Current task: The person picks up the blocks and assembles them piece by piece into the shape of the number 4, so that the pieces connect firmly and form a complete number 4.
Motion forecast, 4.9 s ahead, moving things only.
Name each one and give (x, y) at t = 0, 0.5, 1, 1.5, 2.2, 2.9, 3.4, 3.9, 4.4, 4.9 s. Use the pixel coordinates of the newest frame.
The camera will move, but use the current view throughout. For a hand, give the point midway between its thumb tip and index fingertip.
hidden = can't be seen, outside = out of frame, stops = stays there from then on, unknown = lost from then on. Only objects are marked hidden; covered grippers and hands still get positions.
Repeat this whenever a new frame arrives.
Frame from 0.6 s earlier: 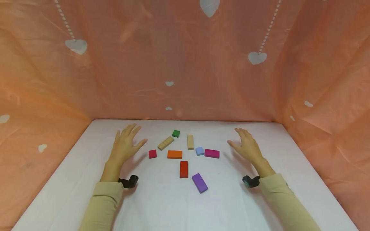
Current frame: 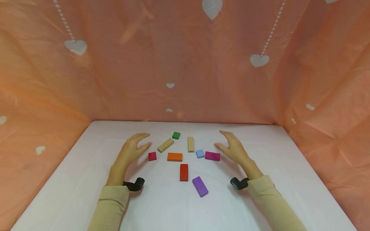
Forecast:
left hand: (147, 140) (153, 140) (157, 141) (159, 140) (159, 143) (158, 146) (159, 147) (159, 147) (162, 148) (164, 149)
right hand: (215, 138) (204, 138) (196, 138) (190, 135) (183, 132) (179, 134) (177, 136) (174, 136) (177, 137) (177, 137)

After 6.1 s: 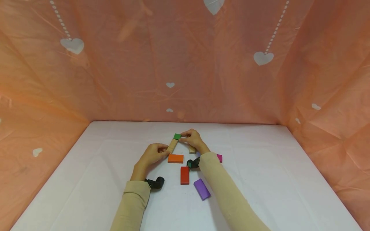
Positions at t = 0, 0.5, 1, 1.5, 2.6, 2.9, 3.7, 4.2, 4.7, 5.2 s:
left hand: (166, 150) (167, 150) (167, 150) (168, 150) (165, 148) (164, 148) (160, 149) (157, 149) (154, 152) (149, 156)
right hand: (178, 138) (178, 137) (178, 137) (177, 137) (181, 133) (182, 134) (182, 146) (182, 155) (180, 158) (179, 159)

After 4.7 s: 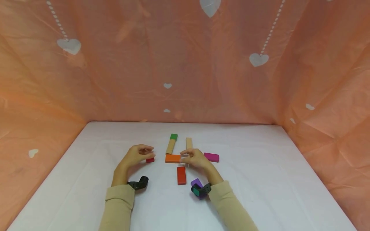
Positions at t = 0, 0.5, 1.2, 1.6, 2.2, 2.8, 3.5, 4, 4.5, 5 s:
crimson square block: (150, 159) (150, 159) (151, 157) (153, 157) (157, 158) (160, 158) (161, 158) (163, 158) stops
left hand: (151, 152) (146, 156) (146, 157) (149, 158) (152, 158) (155, 157) (156, 157) (158, 157) stops

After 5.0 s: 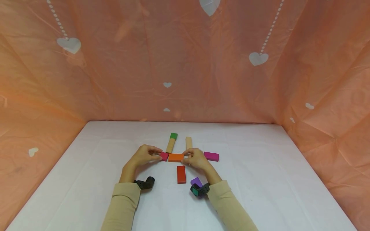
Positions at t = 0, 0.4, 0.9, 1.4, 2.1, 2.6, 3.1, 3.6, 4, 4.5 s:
left hand: (159, 156) (160, 156) (161, 156) (162, 156) (162, 156) (163, 154) (168, 156) stops
right hand: (180, 159) (181, 159) (182, 159) (182, 159) (183, 158) (183, 159) (183, 157) (190, 155) (196, 153) (199, 153)

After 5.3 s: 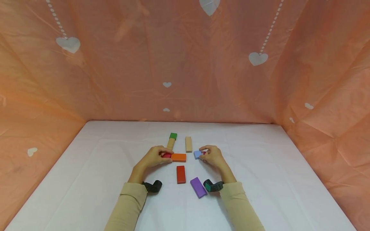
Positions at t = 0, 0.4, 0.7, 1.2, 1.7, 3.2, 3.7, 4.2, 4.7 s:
light blue square block: (198, 155) (197, 155) (197, 155) (197, 155) (196, 156) (193, 157) stops

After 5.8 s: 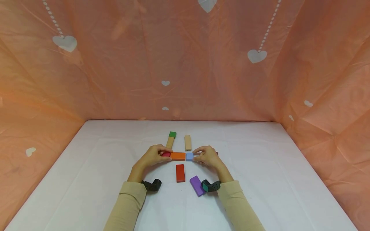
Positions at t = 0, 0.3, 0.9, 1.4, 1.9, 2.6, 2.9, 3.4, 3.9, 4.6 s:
right hand: (190, 157) (190, 157) (190, 157) (192, 155) (201, 153) (209, 152) stops

